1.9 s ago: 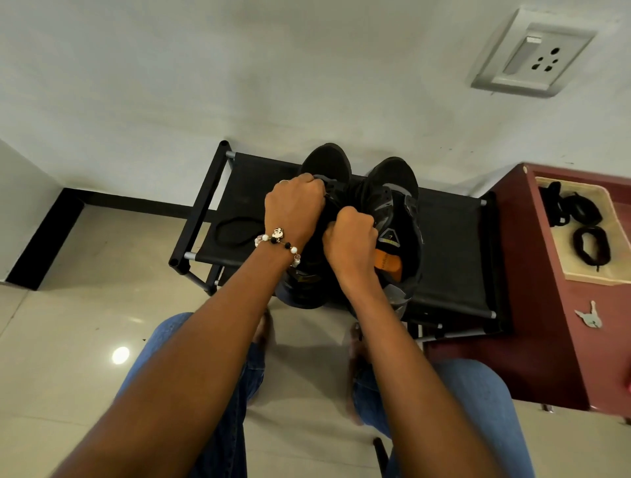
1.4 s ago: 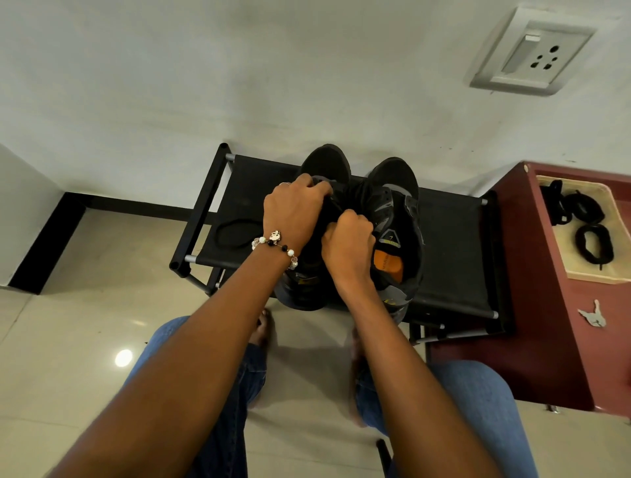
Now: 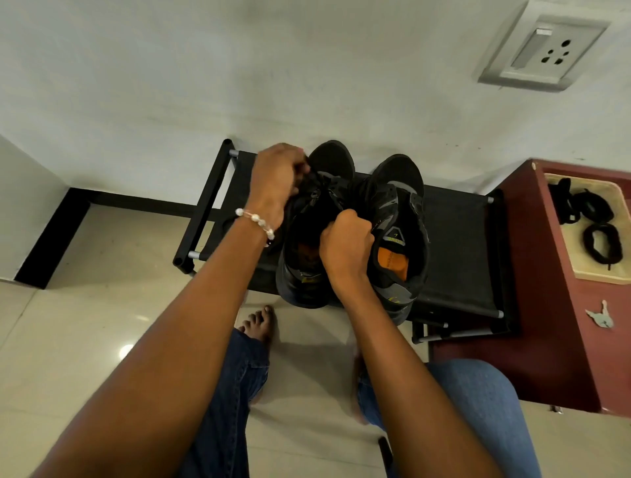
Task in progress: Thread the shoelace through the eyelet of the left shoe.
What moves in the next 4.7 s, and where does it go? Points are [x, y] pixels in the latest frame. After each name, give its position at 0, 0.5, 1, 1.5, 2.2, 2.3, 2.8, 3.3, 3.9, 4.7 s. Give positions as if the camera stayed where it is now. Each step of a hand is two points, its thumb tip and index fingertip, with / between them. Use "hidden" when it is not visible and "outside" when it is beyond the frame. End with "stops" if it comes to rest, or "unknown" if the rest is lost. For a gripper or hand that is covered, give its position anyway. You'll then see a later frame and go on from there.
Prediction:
black shoelace: [308, 179] [318, 186] [309, 172] [331, 185] [318, 177] [329, 190] [327, 183] [328, 192] [314, 186] [334, 186]
left hand: [300, 155]/[309, 162] [325, 184]/[315, 187] [328, 171]/[311, 146] [322, 184]/[317, 183] [325, 173]/[327, 175] [329, 192]/[332, 187] [320, 176]/[314, 183] [327, 190]/[329, 186] [305, 176]/[306, 181] [311, 215]/[307, 213]

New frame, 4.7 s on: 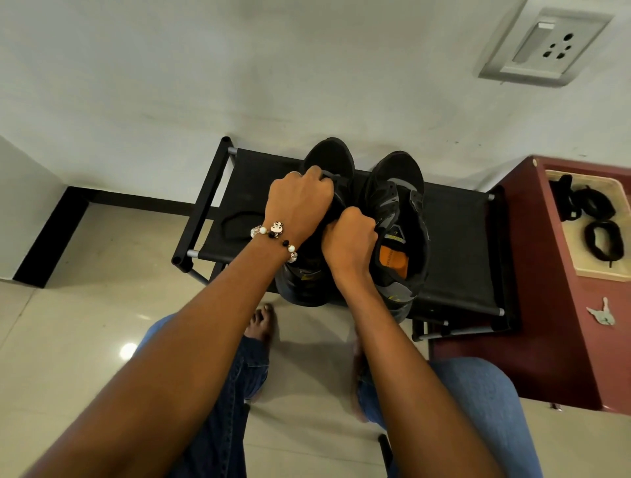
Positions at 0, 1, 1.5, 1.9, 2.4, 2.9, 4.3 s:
black shoelace: [333, 183] [318, 189] [314, 186] [341, 178] [313, 184] [326, 183] [313, 185]
left hand: [310, 213]/[307, 211] [311, 208]/[291, 201] [303, 195]/[289, 209] [301, 195]/[290, 205] stops
right hand: [341, 217]/[340, 222] [330, 198]/[327, 182] [323, 179]/[326, 178] [339, 171]/[346, 171] [319, 187]/[317, 176] [328, 188]/[318, 191] [322, 188]/[321, 179]

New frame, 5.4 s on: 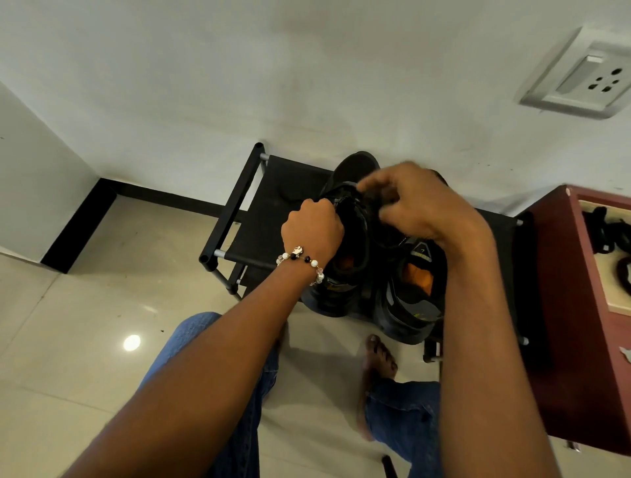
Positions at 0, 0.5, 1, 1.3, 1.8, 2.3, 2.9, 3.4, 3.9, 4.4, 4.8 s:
black shoelace: [363, 191] [343, 200] [408, 162] [346, 199] [391, 181] [362, 194] [345, 191] [308, 157] [362, 195] [365, 195] [339, 184]
left hand: [329, 206]/[321, 217] [330, 205]/[321, 213] [331, 206]/[321, 213] [330, 205]/[322, 212] [334, 209]/[323, 214] [358, 197]/[359, 190] [341, 185]/[341, 201] [288, 146]/[293, 149] [362, 195]/[355, 198] [353, 193]/[350, 193] [335, 175]/[332, 188]
right hand: [383, 209]/[355, 183] [347, 203]/[350, 210] [422, 143]/[420, 143] [345, 201]/[351, 206] [399, 183]/[389, 195] [350, 232]/[371, 220] [371, 229]/[370, 230] [370, 229]/[370, 228] [367, 227]/[379, 218] stops

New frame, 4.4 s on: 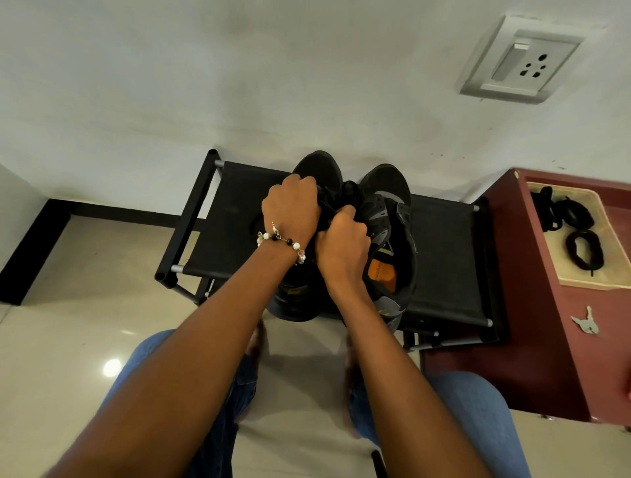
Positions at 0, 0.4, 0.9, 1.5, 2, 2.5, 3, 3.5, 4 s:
black shoelace: [322, 195] [294, 186] [308, 183] [280, 181] [271, 144] [313, 194] [289, 178] [271, 193] [307, 196]
black sneaker: [309, 246] [302, 237] stops
left hand: [310, 194]/[307, 194] [289, 177]/[289, 191] [307, 177]/[313, 178] [289, 141]/[286, 164] [258, 130]/[258, 131] [317, 205]/[312, 188] [291, 167]/[296, 177] [263, 181]/[260, 193] [299, 224]/[286, 216]
right hand: [330, 226]/[336, 217] [327, 226]/[335, 218] [328, 226]/[333, 219] [328, 226]/[334, 219] [325, 227]/[333, 219] [325, 225]/[334, 219] [325, 225]/[335, 219] [330, 226]/[334, 219] [320, 206]/[314, 200]

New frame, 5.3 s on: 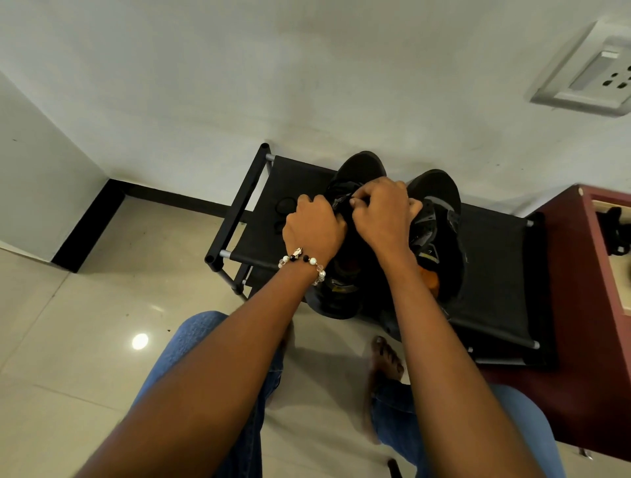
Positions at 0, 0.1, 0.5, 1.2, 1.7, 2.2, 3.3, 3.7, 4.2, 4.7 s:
black shoelace: [349, 200] [357, 187] [360, 189] [389, 168] [371, 173] [373, 193] [364, 188] [362, 188] [370, 192] [348, 180]
left hand: [336, 207]/[321, 209] [334, 207]/[321, 209] [337, 207]/[321, 208] [334, 208]/[322, 211] [333, 207]/[321, 212] [355, 208]/[345, 198] [359, 182]/[355, 182] [360, 182]/[362, 181] [370, 188]/[365, 183] [345, 174]/[351, 168]
right hand: [359, 199]/[353, 200] [361, 187]/[355, 185] [357, 191]/[360, 178] [400, 149]/[389, 143] [372, 175]/[366, 167] [397, 199]/[398, 195] [376, 224]/[385, 216] stops

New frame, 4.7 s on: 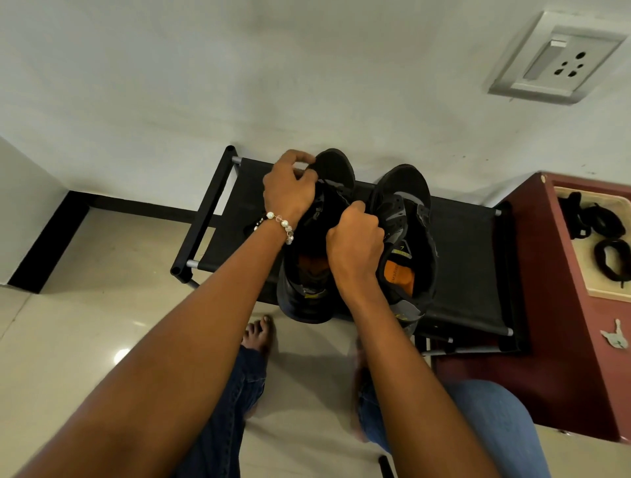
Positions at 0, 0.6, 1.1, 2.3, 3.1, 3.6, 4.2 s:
black shoelace: [315, 179] [325, 178] [335, 193] [342, 191] [337, 190] [328, 188] [308, 192]
left hand: [311, 173]/[317, 166] [323, 168]/[331, 173] [338, 195]/[336, 189] [337, 187]/[331, 183] [339, 189]/[338, 189] [324, 222]/[311, 221] [303, 218]/[295, 213]
right hand: [350, 221]/[355, 212] [349, 217]/[356, 212] [348, 218]/[356, 210] [353, 212]/[358, 211] [351, 212]/[357, 211] [343, 189]/[341, 164] [346, 180]/[346, 185]

